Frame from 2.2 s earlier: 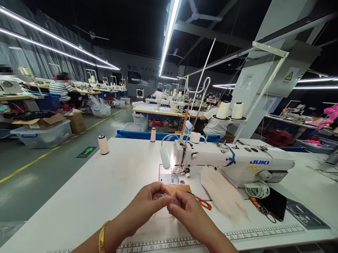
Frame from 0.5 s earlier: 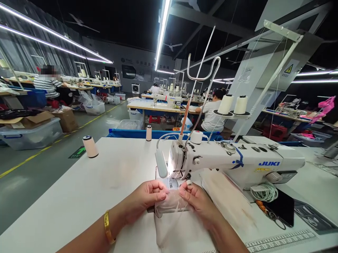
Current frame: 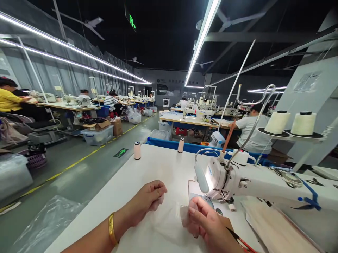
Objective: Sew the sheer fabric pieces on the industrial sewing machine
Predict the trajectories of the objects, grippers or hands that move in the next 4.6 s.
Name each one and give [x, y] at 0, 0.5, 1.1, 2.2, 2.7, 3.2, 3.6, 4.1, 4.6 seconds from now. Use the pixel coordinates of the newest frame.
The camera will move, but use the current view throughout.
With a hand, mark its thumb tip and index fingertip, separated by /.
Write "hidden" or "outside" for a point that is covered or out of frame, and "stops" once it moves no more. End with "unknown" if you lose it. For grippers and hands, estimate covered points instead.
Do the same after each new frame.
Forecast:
sheer pale pink fabric piece: [169, 221] [156, 178] [158, 178] hidden hidden [161, 175] stops
sheer pale pink fabric piece: hidden hidden hidden [288, 224] [286, 232] [288, 230] outside outside [231, 250]
orange-handled thread snips: [243, 243] hidden hidden [271, 237] outside outside stops
left hand: [171, 187]/[164, 194] [154, 160]/[150, 165] [150, 165]/[149, 169] unknown
right hand: [190, 204]/[192, 213] [167, 162]/[168, 166] [167, 163]/[170, 163] outside/[276, 242] outside/[316, 250] outside outside/[244, 252] outside/[248, 238] [237, 247]/[233, 231]

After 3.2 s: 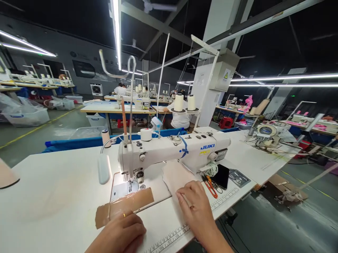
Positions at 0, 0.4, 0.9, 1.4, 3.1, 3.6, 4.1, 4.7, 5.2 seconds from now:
sheer pale pink fabric piece: [176, 181] [138, 233] [144, 228] [140, 228] hidden hidden [123, 229] [129, 225] [130, 225]
left hand: [142, 234]/[143, 244] [125, 227]/[133, 224] [137, 225]/[134, 241] [140, 225]/[139, 232] [123, 229]/[122, 228] unknown
right hand: [181, 193]/[177, 198] [157, 223]/[149, 222] [159, 228]/[156, 205] [145, 220]/[146, 207] unknown

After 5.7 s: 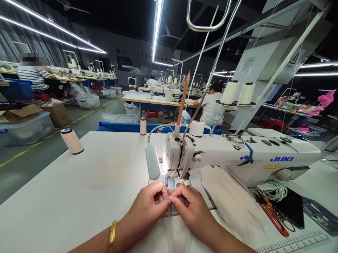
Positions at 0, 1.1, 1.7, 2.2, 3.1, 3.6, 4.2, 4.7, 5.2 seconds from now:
sheer pale pink fabric piece: [171, 223] [170, 224] [170, 216] [170, 208] [171, 193] [169, 191] [168, 203] [167, 198] [169, 191]
left hand: [174, 199]/[164, 203] [165, 194]/[165, 208] [163, 199]/[167, 203] [163, 201]/[166, 203] [158, 200]/[161, 197] [167, 191]/[161, 202] [158, 206]/[156, 215] [163, 196]/[161, 205] [161, 196]/[159, 205]
right hand: [174, 197]/[175, 205] [172, 191]/[172, 196] [177, 193]/[169, 197] [178, 191]/[171, 190] [181, 190]/[173, 193] [181, 187]/[174, 193] [179, 206]/[178, 214] [177, 201]/[169, 202] [180, 190]/[175, 199]

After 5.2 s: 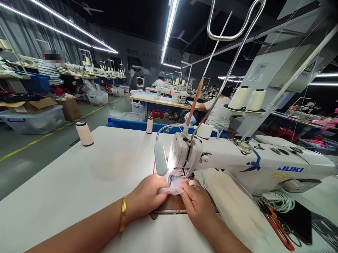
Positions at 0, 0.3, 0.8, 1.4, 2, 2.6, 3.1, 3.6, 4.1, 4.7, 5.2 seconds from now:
sheer pale pink fabric piece: [172, 188] [170, 197] [171, 194] [171, 193] [172, 190] [169, 185] [170, 198] [171, 198] [173, 196] [172, 191] [171, 186]
left hand: [164, 193]/[162, 201] [159, 202]/[156, 213] [164, 194]/[163, 204] [163, 197]/[168, 206] [163, 189]/[163, 200] [166, 193]/[165, 186] [161, 196]/[159, 204] [164, 199]/[163, 206] [166, 201]/[165, 212] [163, 199]/[165, 211] [162, 196]/[162, 204]
right hand: [183, 189]/[177, 197] [181, 208]/[176, 213] [182, 202]/[173, 204] [182, 201]/[172, 201] [182, 195]/[172, 195] [183, 194]/[172, 190] [183, 204]/[178, 211] [185, 202]/[177, 206] [184, 199]/[172, 198] [183, 202]/[172, 203] [184, 200]/[172, 200]

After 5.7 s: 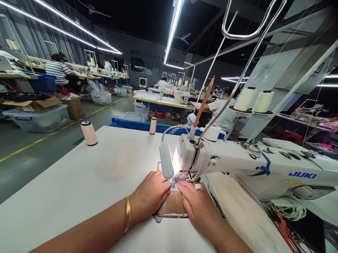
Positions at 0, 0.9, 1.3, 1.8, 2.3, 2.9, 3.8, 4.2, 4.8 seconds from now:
sheer pale pink fabric piece: [174, 186] [160, 210] [159, 227] [169, 225] [170, 224] [174, 223] [175, 226] stops
left hand: [168, 186]/[168, 192] [152, 196]/[152, 199] [165, 200]/[167, 192] [175, 197]/[166, 198] [177, 200]/[166, 204] [177, 195]/[173, 201] [180, 202]/[174, 197] unknown
right hand: [190, 197]/[175, 186] [171, 215]/[165, 221] [177, 207]/[182, 214] [183, 204]/[175, 209] [177, 204]/[180, 205] [179, 196]/[177, 196] [180, 197]/[181, 206] stops

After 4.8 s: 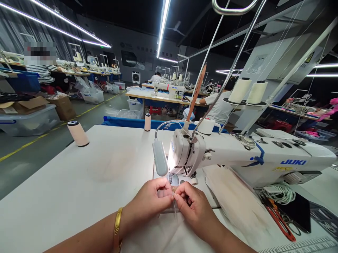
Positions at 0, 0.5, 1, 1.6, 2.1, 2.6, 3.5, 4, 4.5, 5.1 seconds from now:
sheer pale pink fabric piece: [172, 223] [172, 223] [172, 224] [170, 225] [172, 217] [172, 200] hidden hidden [170, 191] [171, 190]
left hand: [174, 199]/[167, 199] [176, 201]/[174, 196] [175, 199]/[166, 199] [167, 196]/[163, 201] [165, 191]/[166, 203] [164, 189]/[169, 196] [168, 216]/[166, 218] unknown
right hand: [176, 194]/[178, 202] [175, 194]/[177, 203] [176, 195]/[178, 204] [176, 193]/[178, 201] [178, 190]/[175, 195] [182, 187]/[172, 188] unknown

